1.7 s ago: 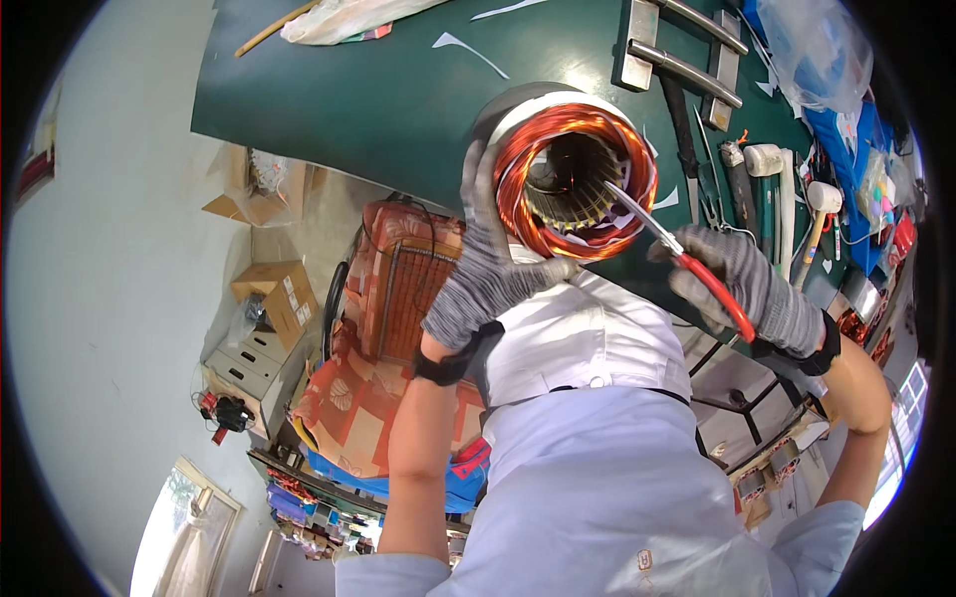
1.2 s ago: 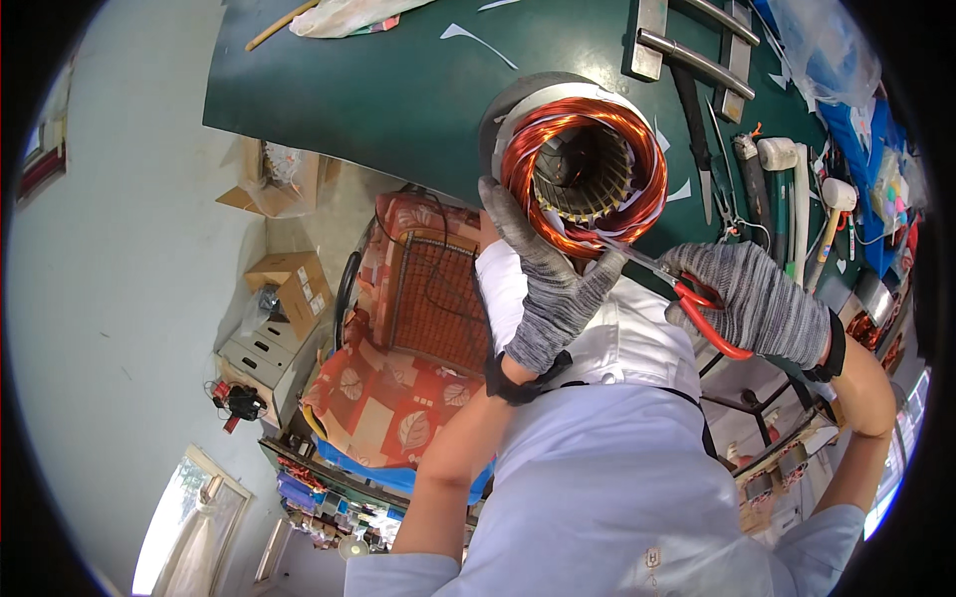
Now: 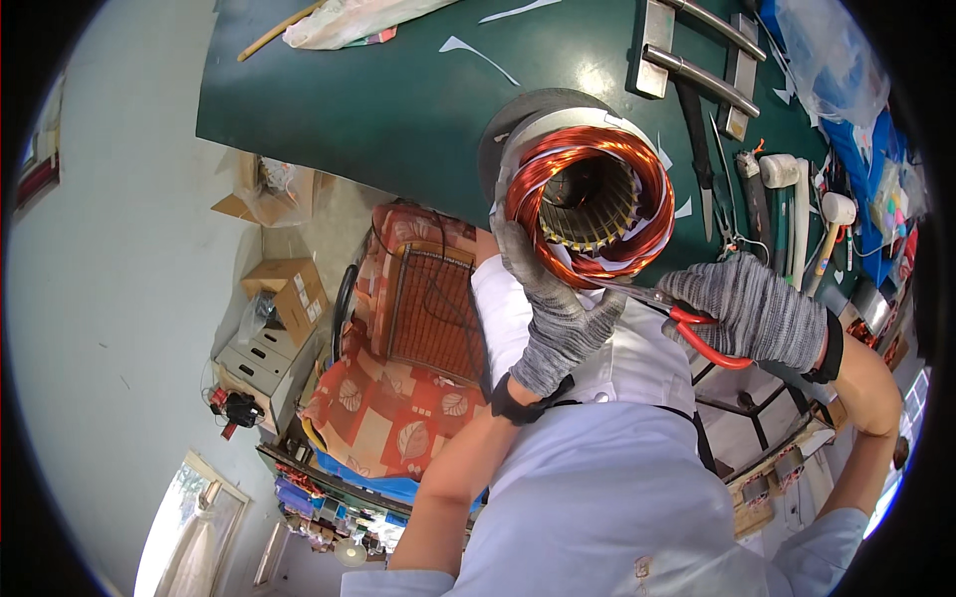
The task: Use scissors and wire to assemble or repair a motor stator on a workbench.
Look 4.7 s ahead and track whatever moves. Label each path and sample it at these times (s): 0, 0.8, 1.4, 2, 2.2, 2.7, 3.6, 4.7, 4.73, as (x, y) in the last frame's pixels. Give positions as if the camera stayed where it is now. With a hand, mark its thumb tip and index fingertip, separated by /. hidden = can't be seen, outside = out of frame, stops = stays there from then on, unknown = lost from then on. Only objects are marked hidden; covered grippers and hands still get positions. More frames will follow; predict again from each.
red-handled scissors: (672, 310) (629, 293) (686, 324) (650, 321) (631, 297) (711, 267) (716, 207) stops
left hand: (631, 291)/(504, 230) (635, 291)/(505, 225) (613, 290)/(501, 198) (606, 288)/(490, 206) (621, 305)/(500, 199) (582, 328)/(501, 229) (559, 212)/(570, 162) (651, 300)/(693, 294) (650, 297)/(692, 289)
right hand: (690, 320)/(667, 287) (617, 292)/(642, 330) (673, 357)/(677, 303) (645, 352)/(649, 325) (620, 306)/(616, 329) (702, 292)/(709, 255) (636, 193)/(664, 165) (613, 303)/(624, 289) (612, 303)/(624, 289)

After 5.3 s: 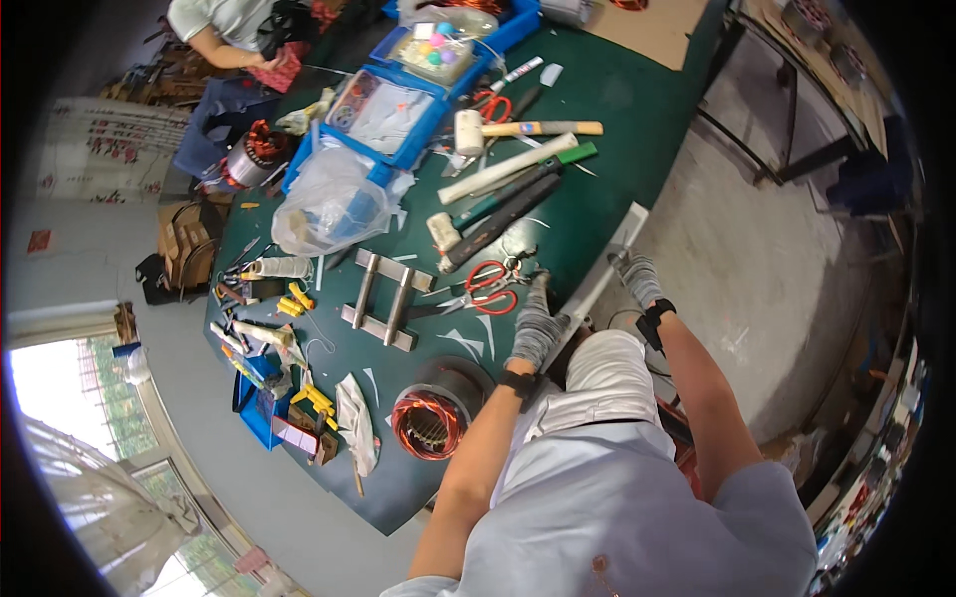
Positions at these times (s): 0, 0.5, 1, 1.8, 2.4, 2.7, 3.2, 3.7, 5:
spool of white cord: (281, 267) (281, 267) (281, 267) (281, 267) (279, 265) (269, 295) (209, 318) (320, 274) (299, 300)
length of white cord: hidden hidden hidden hidden hidden hidden (255, 384) (346, 510) hidden
left hand: (568, 315)/(549, 271) (574, 306)/(550, 266) (574, 334)/(584, 301) (322, 514)/(333, 500) (300, 434)/(307, 425) (299, 418)/(302, 408) (277, 455)/(284, 432) outside (289, 580)/(291, 574)
right hand: (614, 257)/(622, 262) (625, 256)/(627, 246) (587, 344)/(589, 344) (350, 300)/(366, 295) (271, 263)/(258, 256) (264, 275)/(255, 273) (202, 276)/(197, 270) (315, 263)/(303, 258) (276, 447)/(267, 443)

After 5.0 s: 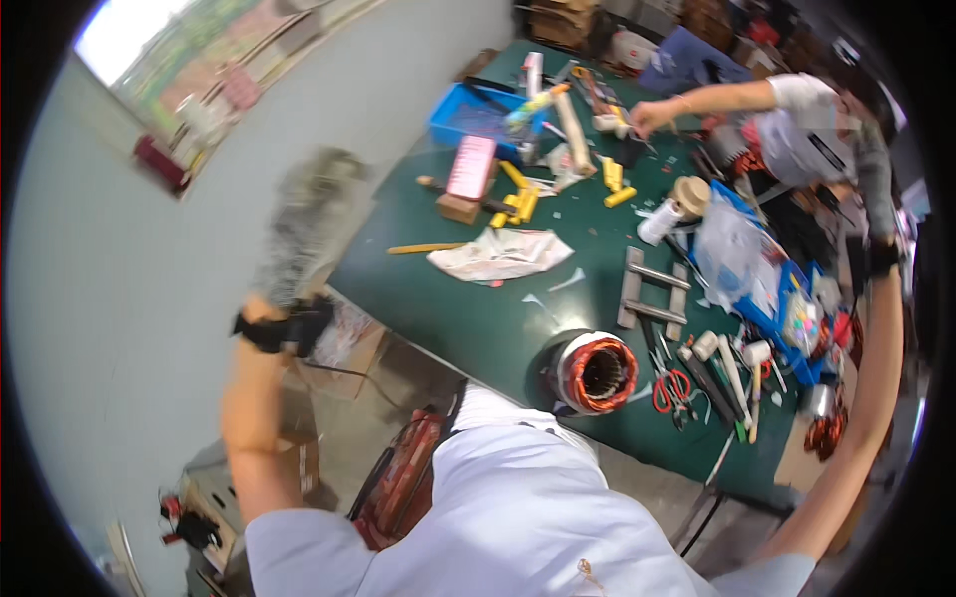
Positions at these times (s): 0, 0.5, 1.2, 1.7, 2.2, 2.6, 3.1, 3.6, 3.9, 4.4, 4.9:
red-handled scissors: (666, 384) (666, 384) (666, 384) (666, 384) (666, 384) (657, 377) (670, 357) (679, 304) (688, 314) (681, 336) (681, 336)
length of white cord: hidden (577, 571) (519, 336) (584, 241) (618, 258) (616, 286) (645, 256) (594, 271) (571, 271) (473, 295) (483, 347)
left hand: (318, 176)/(328, 179) (151, 343)/(143, 336) (441, 165)/(455, 116) (377, 202)/(375, 207) (599, 271)/(603, 250) (609, 292)/(601, 301) (645, 264)/(636, 267) (649, 294)/(639, 290) (634, 320)/(630, 308) (420, 229)/(412, 229) (563, 379)/(564, 376)
right hand: (591, 208)/(586, 190) (637, 131)/(631, 127) (715, 204)/(705, 187) (742, 259)/(746, 252) (637, 261)/(643, 252) (650, 385)/(662, 365) (665, 356)/(650, 350) (688, 300)/(658, 304) (697, 304)/(680, 305) (702, 353)/(693, 346) (593, 354)/(582, 347)

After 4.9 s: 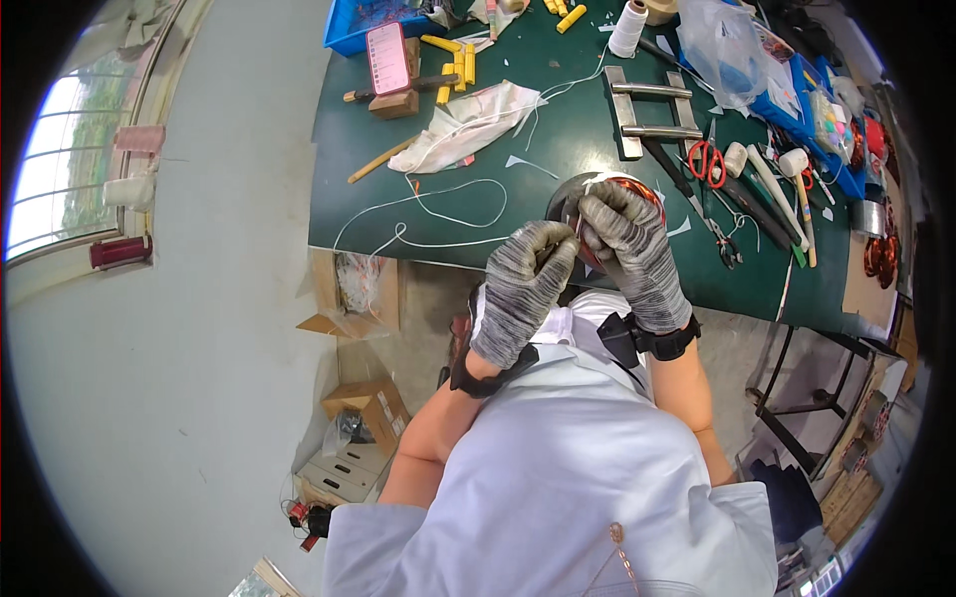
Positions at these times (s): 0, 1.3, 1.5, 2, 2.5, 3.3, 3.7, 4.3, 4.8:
length of white cord: (456, 242) (444, 251) (441, 251) (437, 251) (447, 252) (452, 246) (453, 240) (474, 227) (473, 232)
left hand: (568, 246)/(569, 241) (561, 293)/(560, 283) (563, 297)/(562, 286) (562, 308)/(564, 294) (564, 300)/(568, 288) (577, 293)/(580, 275) (572, 279)/(574, 266) (573, 239)/(583, 243) (572, 245)/(571, 253)
right hand: (591, 206)/(575, 200) (574, 287)/(577, 269) (570, 289)/(575, 273) (567, 296)/(569, 279) (574, 294)/(578, 272) (589, 278)/(592, 261) (590, 272)/(584, 246) (590, 257)/(592, 227) (591, 259)/(594, 242)

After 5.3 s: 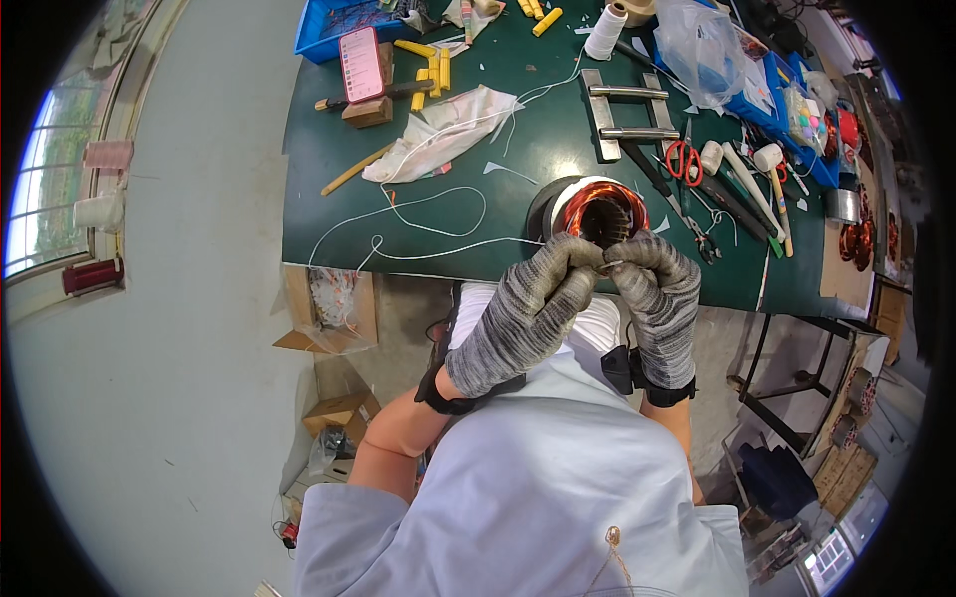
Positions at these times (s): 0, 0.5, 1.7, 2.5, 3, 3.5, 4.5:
length of white cord: (466, 248) (469, 251) (462, 253) (548, 214) (532, 217) (581, 183) (621, 131)
left hand: (585, 277)/(594, 266) (595, 288)/(606, 274) (580, 240)/(595, 227) (527, 147)/(551, 164) (294, 42)/(315, 33) (527, 128)/(543, 133) (576, 156)/(590, 144)
right hand: (607, 270)/(610, 251) (610, 283)/(616, 267) (626, 229)/(607, 213) (614, 246)/(619, 220) (585, 233)/(570, 234) (669, 159)/(650, 149) (725, 125)/(715, 112)

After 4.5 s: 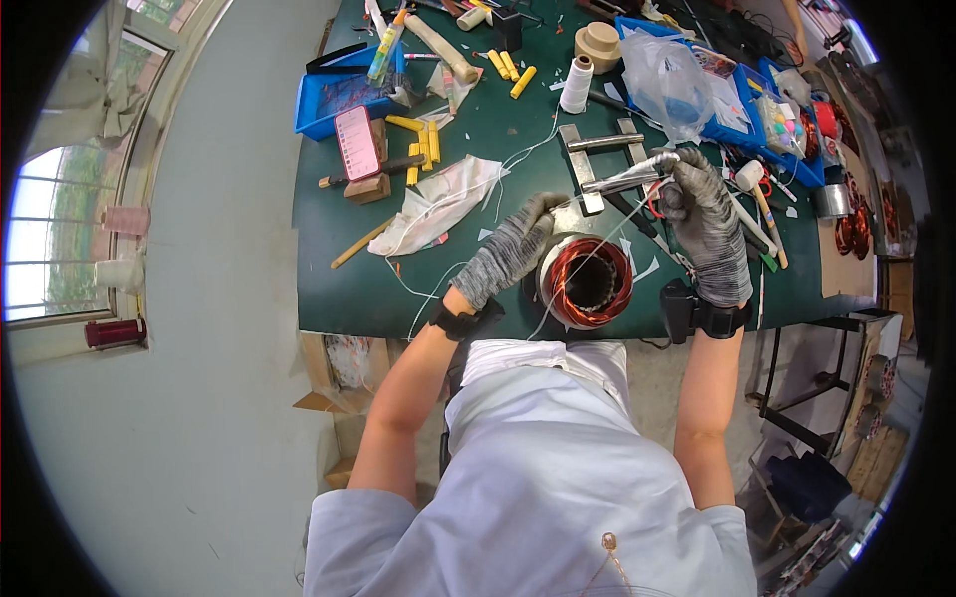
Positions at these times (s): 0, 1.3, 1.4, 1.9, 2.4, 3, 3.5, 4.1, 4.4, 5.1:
length of white cord: (590, 191) (558, 164) (576, 168) (595, 202) (598, 213) (610, 224) (556, 249) (550, 246) (575, 251) (540, 219)
left hand: (553, 219)/(566, 205) (562, 117)/(578, 128) (564, 152)/(570, 153) (570, 229)/(569, 232) (505, 266)/(504, 264) (599, 230)/(606, 232) (548, 257)/(547, 255) (549, 258)/(547, 255) (510, 269)/(512, 266) (452, 225)/(454, 197)
right hand: (684, 167)/(674, 155) (568, 215)/(548, 219) (570, 214)/(557, 216) (638, 165)/(625, 156) (718, 167)/(711, 149) (627, 229)/(612, 202) (783, 200)/(773, 180) (567, 271)/(565, 241) (636, 247)/(638, 237) (631, 238)/(634, 224)

